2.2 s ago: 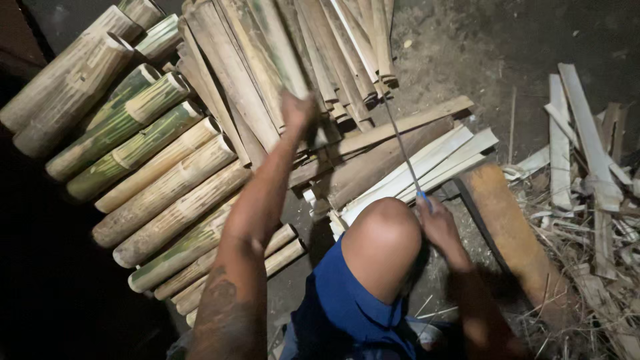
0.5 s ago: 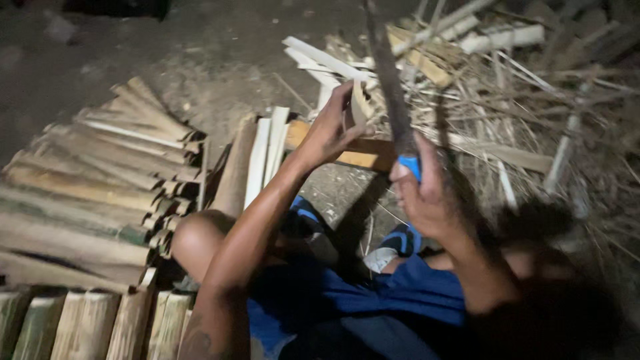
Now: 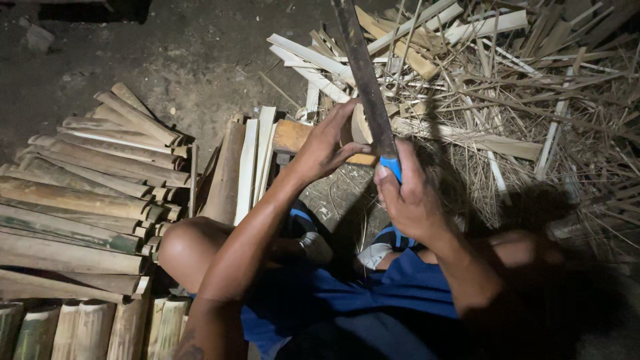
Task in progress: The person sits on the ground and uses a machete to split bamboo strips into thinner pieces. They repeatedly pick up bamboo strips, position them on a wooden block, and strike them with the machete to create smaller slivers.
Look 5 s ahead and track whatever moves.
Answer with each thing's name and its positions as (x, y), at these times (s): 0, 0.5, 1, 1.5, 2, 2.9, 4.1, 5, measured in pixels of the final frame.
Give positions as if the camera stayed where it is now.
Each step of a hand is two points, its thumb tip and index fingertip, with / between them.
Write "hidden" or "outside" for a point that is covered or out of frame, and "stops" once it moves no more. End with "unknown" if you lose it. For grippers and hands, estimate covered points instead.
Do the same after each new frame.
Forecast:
machete with blue handle: (366, 85) (363, 76) (364, 87) (398, 61) (327, 102) (344, 147) (323, 111) (331, 132)
wide tan bamboo strip: (361, 126) (368, 123) (370, 117) (367, 84) (333, 97) (301, 69) (288, 56) (293, 58)
left hand: (366, 151)/(357, 99) (370, 144)/(352, 97) (360, 143)/(348, 97) outside (298, 35)/(278, 35) (289, 51)/(302, 37) (270, 20)/outside (281, 15)/outside
right hand: (383, 172)/(386, 146) (387, 169)/(399, 156) (396, 147)/(406, 129) (408, 119)/(422, 104) (366, 136)/(372, 125) (355, 174)/(363, 155) (343, 155)/(350, 147) (361, 170)/(368, 164)

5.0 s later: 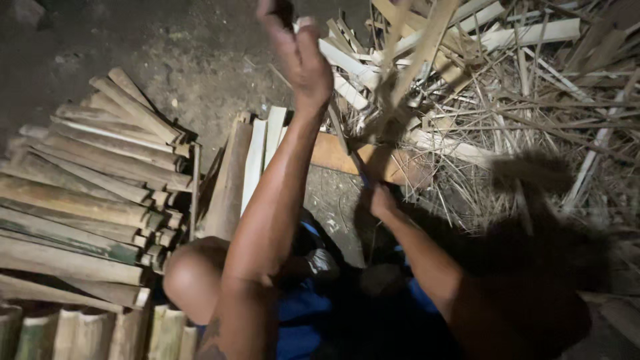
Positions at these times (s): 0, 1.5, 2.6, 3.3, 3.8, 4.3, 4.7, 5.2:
machete with blue handle: (343, 138) (341, 134) (341, 142) (330, 113) (356, 175) (416, 138) (382, 162) (303, 130)
wide tan bamboo strip: (315, 75) (322, 143) (317, 143) (326, 129) (306, 126) (267, 79) (312, 98) (305, 142)
left hand: (304, 25)/outside (302, 117)/(294, 107) (305, 127)/(289, 95) (323, 95)/(308, 95) (284, 92)/(268, 92) (302, 120)/(269, 102) (334, 122)/(325, 111) (247, 122)/(261, 108)
right hand: (372, 181)/(380, 175) (367, 190)/(366, 191) (366, 188)/(363, 196) (355, 186)/(357, 183) (352, 191)/(358, 192) (421, 182)/(430, 187) (392, 203)/(391, 209) (347, 204)/(340, 207)

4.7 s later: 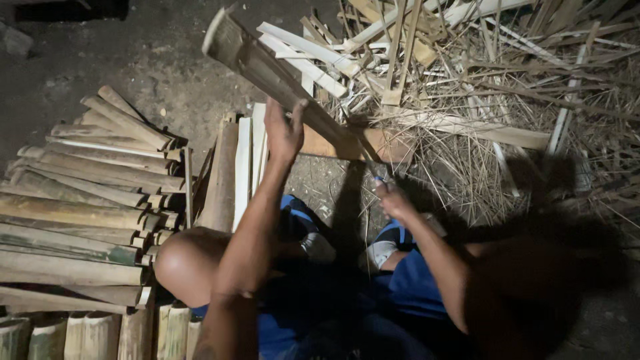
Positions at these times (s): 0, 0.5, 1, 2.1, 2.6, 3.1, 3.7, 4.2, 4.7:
machete with blue handle: (365, 148) (281, 120) (300, 117) (307, 104) (341, 147) (222, 134) (168, 194) (196, 184) (185, 142)
wide tan bamboo strip: (280, 85) (274, 124) (275, 116) (271, 94) (252, 106) (132, 123) (32, 261) (58, 260) (58, 260)
brownish bamboo strip: hidden hidden hidden hidden hidden hidden (176, 219) (184, 216) (94, 149)
left hand: (303, 105)/(294, 96) (215, 106)/(228, 95) (223, 84)/(246, 83) (270, 64)/(220, 50) (293, 118)/(283, 112) (176, 143)/(150, 144) (93, 242)/(58, 270) (193, 223)/(189, 216) (134, 165)/(103, 152)
right hand: (379, 186)/(379, 193) (329, 187)/(325, 191) (346, 180)/(347, 180) (336, 166)/(337, 168) (352, 173)/(356, 183) (274, 168)/(283, 176) (211, 200)/(226, 196) (248, 203)/(263, 202) (247, 190)/(252, 178)

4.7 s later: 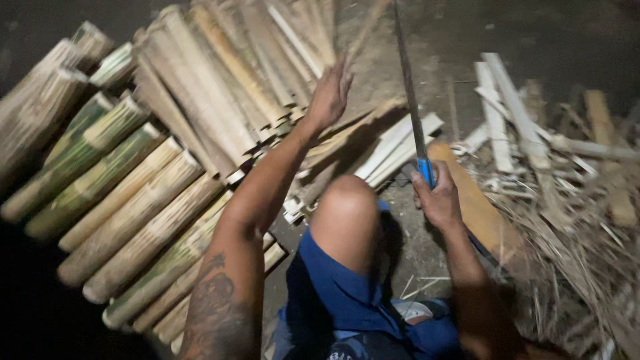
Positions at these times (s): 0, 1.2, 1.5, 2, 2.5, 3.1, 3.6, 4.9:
machete with blue handle: (410, 95) outside outside outside outside (548, 179) (496, 199) (544, 159)
brownish bamboo strip: (360, 42) (628, 272) (639, 279) outside outside (585, 210) (555, 219) outside
left hand: (352, 74)/(345, 44) (577, 271)/(625, 237) (588, 278)/(639, 244) (586, 262)/(628, 219) (639, 108)/outside (599, 140)/(559, 128) (544, 149)/(555, 132) (613, 148)/(624, 111)
right hand: (415, 175)/(423, 169) (601, 320)/(616, 303) (599, 323)/(627, 302) (609, 312)/outside outside (542, 241)/(556, 232) (484, 241)/(493, 235) (497, 225)/(515, 221)

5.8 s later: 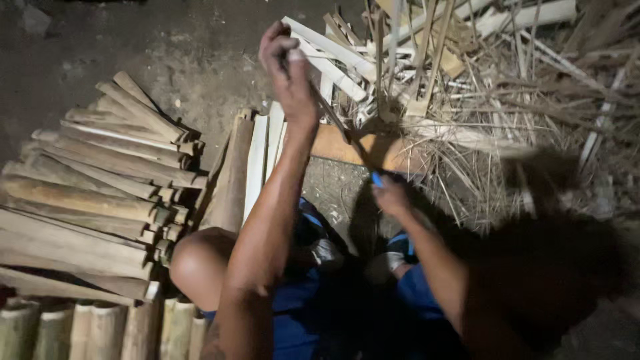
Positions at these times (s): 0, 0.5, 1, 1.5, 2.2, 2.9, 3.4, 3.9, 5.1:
machete with blue handle: (352, 142) (371, 127) (326, 96) (318, 106) (330, 98) (330, 88) (364, 156) (370, 158) (337, 134)
brownish bamboo strip: (320, 98) (332, 120) (336, 125) (325, 126) (318, 108) (324, 90) (340, 202) (335, 98) (308, 122)
left hand: (297, 53)/(294, 42) (321, 88)/(314, 84) (327, 107)/(319, 103) (299, 101)/(295, 96) (316, 98)/(302, 87) (307, 66)/(301, 66) (340, 149)/(340, 154) (339, 93)/(339, 81) (309, 103)/(280, 81)
right hand: (379, 190)/(384, 186) (388, 178)/(392, 175) (371, 182)/(370, 176) (350, 185)/(356, 173) (356, 178)/(356, 177) (351, 161)/(353, 164) (366, 183)/(366, 189) (376, 183)/(373, 196) (368, 182)/(369, 187)

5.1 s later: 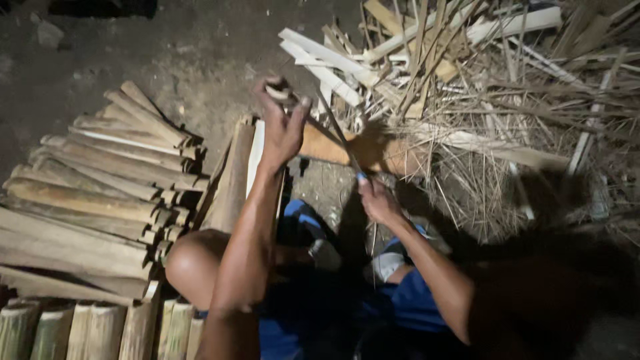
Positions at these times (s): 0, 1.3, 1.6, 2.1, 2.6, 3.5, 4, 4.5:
machete with blue handle: (338, 132) (293, 138) (255, 157) (258, 156) (314, 120) (441, 87) (433, 88) (440, 81)
brownish bamboo strip: (305, 118) (196, 101) (145, 145) (133, 169) stops
dark green bamboo strip: hidden hidden hidden (261, 203) (264, 132) (402, 130) (417, 136) (433, 133)
left hand: (307, 99)/(279, 78) (263, 133)/(236, 137) (210, 152)/(196, 167) (279, 187)/(268, 169) (274, 147)/(255, 135) (409, 148)/(401, 99) (418, 160)/(415, 115) (425, 153)/(423, 109)
right hand: (369, 180)/(369, 185) (322, 172)/(324, 187) (292, 186)/(300, 199) (294, 187)/(300, 199) (348, 179)/(347, 190) (447, 185)/(454, 145) (446, 186)/(450, 156) (456, 183)/(469, 158)

